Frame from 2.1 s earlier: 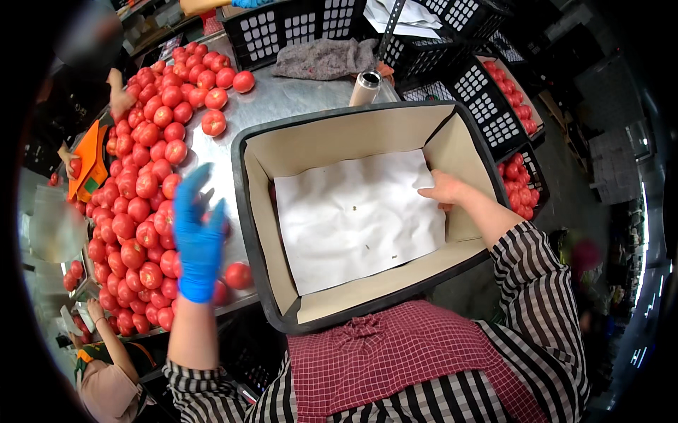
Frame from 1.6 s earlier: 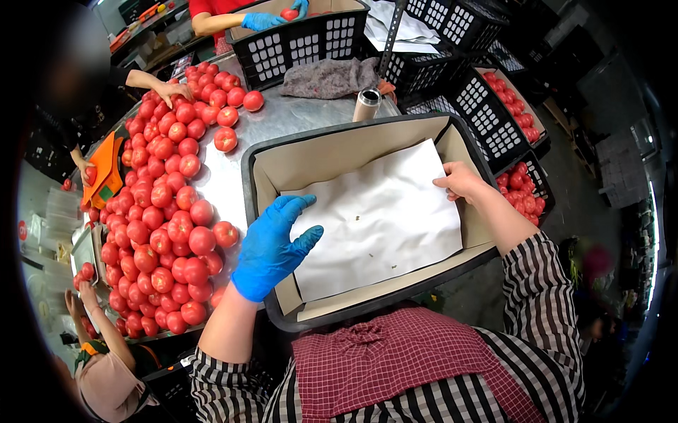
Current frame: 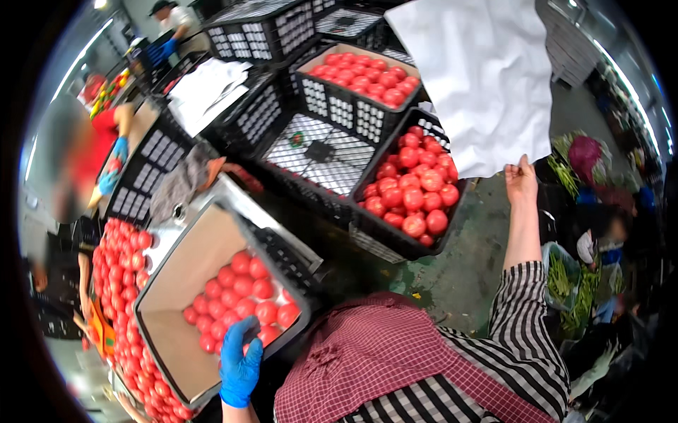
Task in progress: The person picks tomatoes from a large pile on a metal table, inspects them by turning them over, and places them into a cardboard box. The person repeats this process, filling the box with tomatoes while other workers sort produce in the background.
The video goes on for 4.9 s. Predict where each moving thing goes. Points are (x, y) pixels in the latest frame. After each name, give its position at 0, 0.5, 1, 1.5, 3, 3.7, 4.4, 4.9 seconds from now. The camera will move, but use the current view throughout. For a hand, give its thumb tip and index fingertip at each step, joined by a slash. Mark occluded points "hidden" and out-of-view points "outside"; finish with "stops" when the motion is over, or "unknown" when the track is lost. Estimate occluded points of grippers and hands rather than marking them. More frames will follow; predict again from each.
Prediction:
white paper sheet: (482, 79) (489, 116) hidden hidden hidden hidden hidden hidden
black crate with cardboard lining: (220, 301) (230, 304) (221, 300) (244, 302) stops
red tomato: hidden hidden hidden (275, 295) (275, 295) (275, 295) (269, 306) (202, 273)
left hand: (263, 342)/(253, 321) (262, 336)/(251, 324) (272, 332)/(261, 321) (148, 299)/(158, 285) (138, 294)/(146, 283) (140, 291)/(148, 282) (151, 292)/(158, 283) (149, 290)/(162, 285)
right hand: (524, 155)/(524, 160) (514, 146)/(508, 148) (439, 137)/(434, 137) (322, 201)/(317, 187) (248, 319)/(237, 313) (248, 325)/(233, 313) (244, 326)/(229, 313) (175, 300)/(166, 282)

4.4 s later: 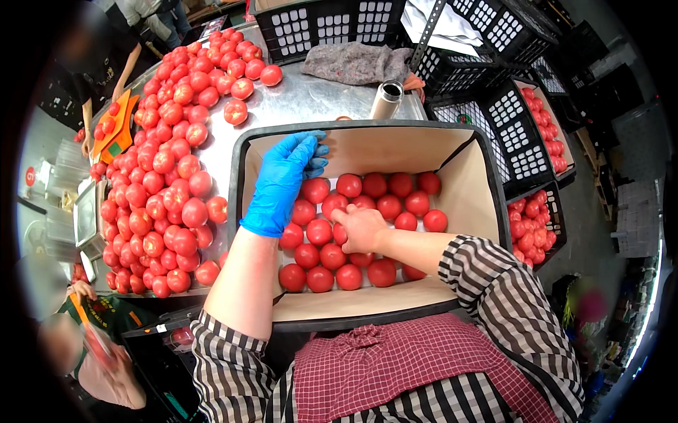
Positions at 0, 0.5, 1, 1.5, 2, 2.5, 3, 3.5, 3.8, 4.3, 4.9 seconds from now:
red tomato: (344, 232) (322, 156) (320, 156) (388, 155) hidden hidden hidden hidden hidden hidden hidden
red tomato: (333, 256) (333, 256) (333, 256) (333, 256) (333, 256) (333, 256) (333, 256) (333, 256) (333, 256) (337, 254) (336, 232)
left hand: (309, 139)/(320, 136) (299, 133)/(317, 140) (296, 133)/(317, 139) (319, 148)/(342, 154) (329, 165)/(342, 163) (308, 142)/(327, 141) (308, 133)/(325, 131) (332, 139)/(341, 140) (337, 139)/(344, 142) (321, 130)/(333, 133) (333, 146)/(337, 144)
right hand: (349, 244)/(340, 220) (335, 173)/(336, 144) (332, 192)/(330, 158) (436, 186)/(459, 146) (548, 222)/(552, 223) (395, 207)/(385, 184) (348, 219)/(328, 201) (350, 228)/(330, 208) (350, 221)/(332, 203) (338, 258)/(329, 236) (333, 228)/(333, 228)

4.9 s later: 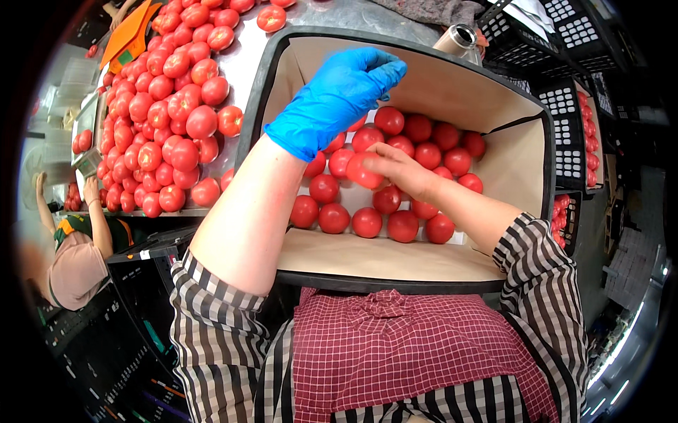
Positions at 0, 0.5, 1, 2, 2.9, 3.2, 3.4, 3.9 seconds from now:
red tomato: (366, 169) (374, 146) (374, 146) (374, 146) hidden hidden hidden hidden
orange-red tomato: (403, 225) (403, 225) (400, 225) (413, 87) (402, 147) (403, 180) (401, 165) (398, 128)
red tomato: (446, 135) (446, 135) (446, 135) (445, 136) (461, 128) (447, 141) (450, 122) (426, 71)
red tomato: (458, 161) (458, 161) (458, 161) hidden hidden hidden (452, 159) (444, 135)
left hand: (401, 65)/(399, 67) (405, 76)/(402, 73) (409, 90)/(403, 79) (429, 88)/(419, 75) (423, 98)/(428, 110) (449, 131)/(450, 128) (442, 114)/(443, 118) (410, 55)/(428, 78)
right hand: (364, 164)/(362, 164) (388, 200)/(385, 192) (411, 232)/(393, 208) (450, 147)/(446, 123) (480, 108)/(438, 123) (463, 100)/(427, 112) (451, 147)/(445, 133) (445, 147)/(447, 125)

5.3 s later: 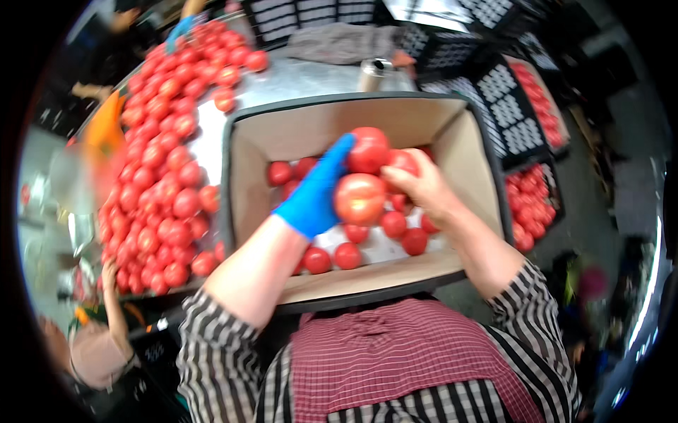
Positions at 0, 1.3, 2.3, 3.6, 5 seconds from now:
red tomato: hidden hidden (430, 196) (329, 180) (310, 161)
red tomato: (430, 222) (430, 222) (430, 222) (428, 214) (296, 108)
left hand: (351, 135)/(385, 155) (113, 211)/(121, 209) (236, 144)/(267, 113) (327, 135)/(343, 145) (293, 104)/(314, 100)
right hand: (392, 164)/(392, 163) (406, 168)/(396, 182) (431, 197)/(427, 179) (435, 225)/(431, 205) (338, 202)/(336, 191)

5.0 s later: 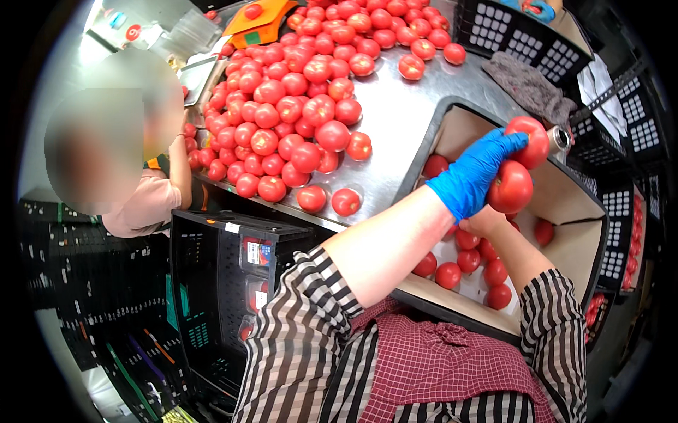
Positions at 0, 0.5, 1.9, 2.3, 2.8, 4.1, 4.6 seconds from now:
red tomato: (510, 187) (512, 182) (505, 211) (519, 186) (242, 105) hidden hidden
red tomato: (527, 142) (525, 137) (536, 167) (531, 120) hidden hidden hidden
red tomato: hidden (479, 208) (542, 199) (556, 158) hidden hidden hidden
red tomato: hidden hidden hidden hidden hidden (460, 181) (477, 177)
left hand: (523, 136)/(526, 139) (521, 128)/(526, 134) (525, 142)/(545, 175) (501, 94)/(544, 123) (216, 80)/(243, 75) (469, 129)/(476, 127) (484, 196)/(489, 156)
right hand: (461, 222)/(463, 211) (472, 216)/(481, 200) (525, 222)/(556, 187) (559, 214)/(570, 186) (532, 212)/(530, 201) (461, 188)/(457, 172) (485, 154)/(461, 162)

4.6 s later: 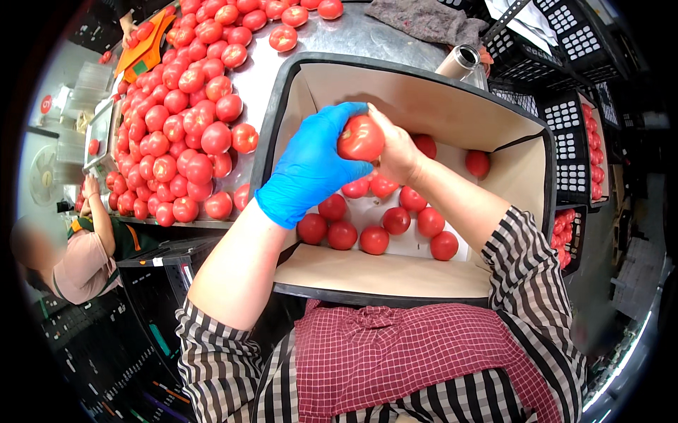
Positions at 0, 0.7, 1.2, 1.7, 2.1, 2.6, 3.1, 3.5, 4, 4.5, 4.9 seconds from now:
red tomato: (360, 139) (365, 128) (363, 122) (366, 149) (371, 153) (353, 170) (361, 176) (360, 195) (360, 193) (341, 149) (341, 150)
red tomato: hidden hidden (404, 135) (409, 180) (414, 170) (404, 174) (413, 168) (408, 165) (400, 147) (357, 91) (356, 91)
red tomato: (311, 228) (311, 228) (311, 228) (311, 228) (311, 228) (311, 228) (311, 228) (311, 228) (311, 228) (307, 232) (335, 201)
left hand: (367, 160)/(364, 111) (371, 161)/(365, 92) (382, 153)/(368, 84) (350, 103)/(382, 103) (361, 114)/(384, 124) (335, 100)/(367, 140) (372, 127)/(390, 145) (383, 143)/(397, 152) (374, 132)/(395, 140) (322, 84)/(347, 80) (317, 81)/(350, 82)
right hand: (368, 108)/(344, 125) (337, 161)/(332, 138) (424, 115)/(387, 134) (410, 176)/(401, 158) (435, 159)/(408, 147) (429, 164)/(399, 144) (399, 200)/(409, 134) (397, 207)/(414, 131) (418, 154)/(412, 118) (319, 233)/(310, 222) (335, 210)/(332, 187)

